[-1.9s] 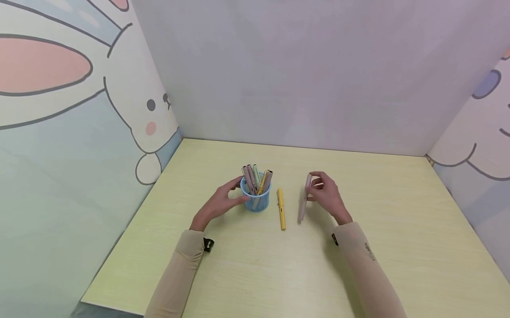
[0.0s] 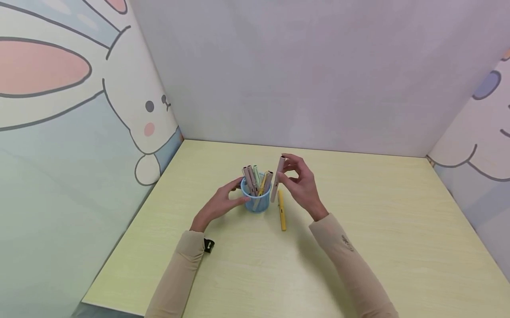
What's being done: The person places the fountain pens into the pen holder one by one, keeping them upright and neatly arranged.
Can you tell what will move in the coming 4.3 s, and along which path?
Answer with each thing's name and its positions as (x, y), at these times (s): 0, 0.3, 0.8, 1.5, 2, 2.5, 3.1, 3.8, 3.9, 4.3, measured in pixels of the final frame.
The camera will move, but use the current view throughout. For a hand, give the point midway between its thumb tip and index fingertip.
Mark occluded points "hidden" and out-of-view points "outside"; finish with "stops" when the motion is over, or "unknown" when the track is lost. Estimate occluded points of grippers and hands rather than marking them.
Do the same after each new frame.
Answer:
grayish-mauve fountain pen: (277, 179) (274, 178) (269, 172) (253, 190) stops
right hand: (281, 165) (277, 164) (276, 160) (269, 168) (283, 165) (298, 168) (304, 177) (294, 190) (291, 191) (288, 190)

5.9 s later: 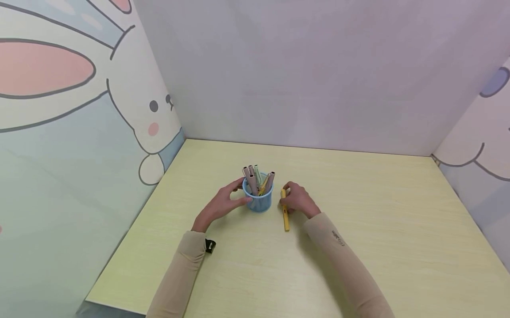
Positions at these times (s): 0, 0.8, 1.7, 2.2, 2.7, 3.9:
yellow fountain pen: (285, 210) (290, 206) (292, 185) (288, 178) (281, 176) (265, 180)
right hand: (282, 198) (290, 192) (293, 169) (291, 164) (285, 163) (269, 165)

